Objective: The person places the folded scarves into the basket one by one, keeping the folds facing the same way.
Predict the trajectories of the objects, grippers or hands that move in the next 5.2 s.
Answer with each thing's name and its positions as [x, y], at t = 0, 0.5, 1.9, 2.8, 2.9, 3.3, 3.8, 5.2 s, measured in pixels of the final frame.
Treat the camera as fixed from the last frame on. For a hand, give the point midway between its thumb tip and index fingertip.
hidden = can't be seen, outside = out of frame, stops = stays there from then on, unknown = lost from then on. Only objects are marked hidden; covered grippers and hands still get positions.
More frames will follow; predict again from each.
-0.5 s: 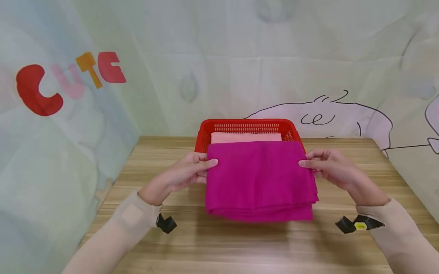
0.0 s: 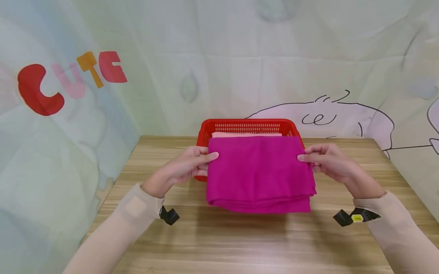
folded magenta scarf: [260, 174] [259, 167] [257, 151] [255, 145] [254, 144] [253, 144] [253, 141] [251, 145]
left hand: [212, 156] [211, 151] [212, 137] [212, 132] [212, 132] [213, 130] [215, 128] [216, 133]
right hand: [290, 158] [289, 152] [283, 135] [279, 130] [278, 129] [277, 129] [275, 129] [270, 136]

